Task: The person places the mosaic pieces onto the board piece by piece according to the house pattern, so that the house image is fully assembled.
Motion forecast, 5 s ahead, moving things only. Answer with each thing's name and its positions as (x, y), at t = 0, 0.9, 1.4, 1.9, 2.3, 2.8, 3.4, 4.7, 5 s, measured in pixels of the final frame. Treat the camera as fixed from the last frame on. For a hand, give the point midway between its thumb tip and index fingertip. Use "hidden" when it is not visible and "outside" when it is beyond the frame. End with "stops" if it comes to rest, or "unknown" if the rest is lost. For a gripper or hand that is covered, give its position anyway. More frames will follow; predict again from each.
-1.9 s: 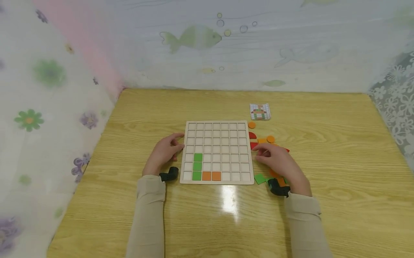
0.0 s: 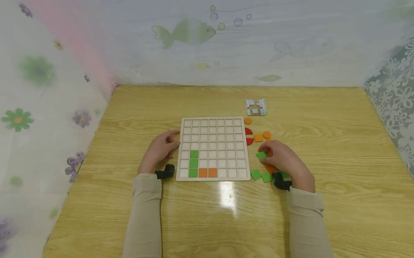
green square tile: (261, 155) (255, 155) (239, 161) (226, 166) (222, 171) stops
right hand: (258, 157) (252, 155) (236, 158) (223, 163) (220, 168) (220, 170) (224, 162) (262, 170) (263, 175)

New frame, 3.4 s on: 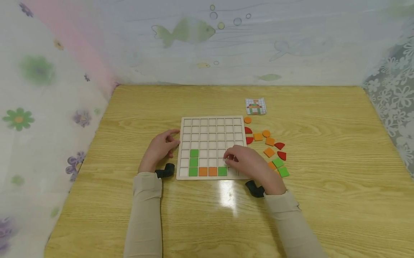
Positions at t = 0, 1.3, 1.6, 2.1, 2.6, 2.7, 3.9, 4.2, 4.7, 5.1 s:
green square tile: (266, 176) (266, 176) (266, 175) (266, 174) (265, 171) (264, 171) (251, 162) (246, 161) (239, 159) (231, 157)
right hand: (223, 161) (261, 169) (263, 174) (261, 177) (259, 173) (259, 173) (248, 159) (243, 158) (237, 154) (228, 156)

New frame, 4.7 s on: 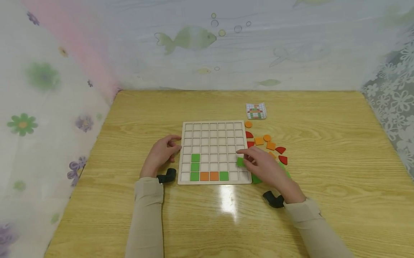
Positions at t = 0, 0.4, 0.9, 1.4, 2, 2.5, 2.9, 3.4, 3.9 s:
green square tile: (241, 163) (232, 161) (226, 163) (223, 166) stops
right hand: (238, 158) (230, 159) (224, 160) (222, 164) (224, 161) (231, 161) (238, 162) (250, 168) (255, 174)

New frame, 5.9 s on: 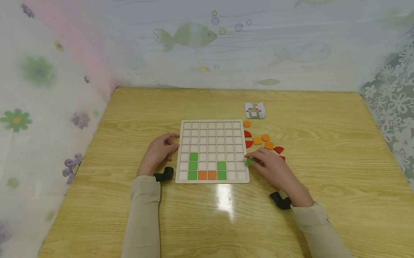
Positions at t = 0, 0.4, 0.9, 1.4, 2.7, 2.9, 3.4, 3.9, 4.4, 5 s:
green square tile: (249, 162) (240, 160) (230, 156) (223, 154) stops
right hand: (245, 162) (237, 158) (226, 155) (220, 151) (220, 154) (223, 154) (236, 149) (250, 151) (262, 164) (269, 178)

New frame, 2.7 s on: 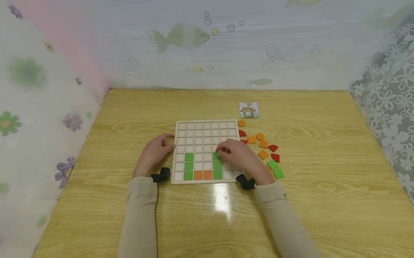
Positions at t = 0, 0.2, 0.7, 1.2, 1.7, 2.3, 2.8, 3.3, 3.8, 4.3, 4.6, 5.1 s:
orange square tile: hidden hidden hidden hidden (273, 182) (273, 182) (272, 182) (270, 182) (263, 178) (257, 176) (253, 171) (239, 160)
right hand: (216, 154) (218, 153) (231, 148) (245, 150) (257, 163) (264, 176) (267, 182) (266, 184) (259, 179) (253, 177) (250, 173) (236, 159)

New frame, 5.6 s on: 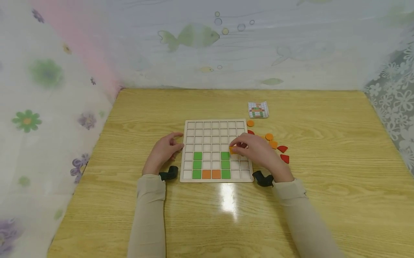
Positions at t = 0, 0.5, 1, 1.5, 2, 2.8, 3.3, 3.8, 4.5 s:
orange square tile: (233, 150) (219, 145) (202, 145) (198, 147) stops
right hand: (229, 149) (216, 142) (201, 142) (197, 145) (198, 144) (210, 145) (228, 151) (252, 156) (267, 165)

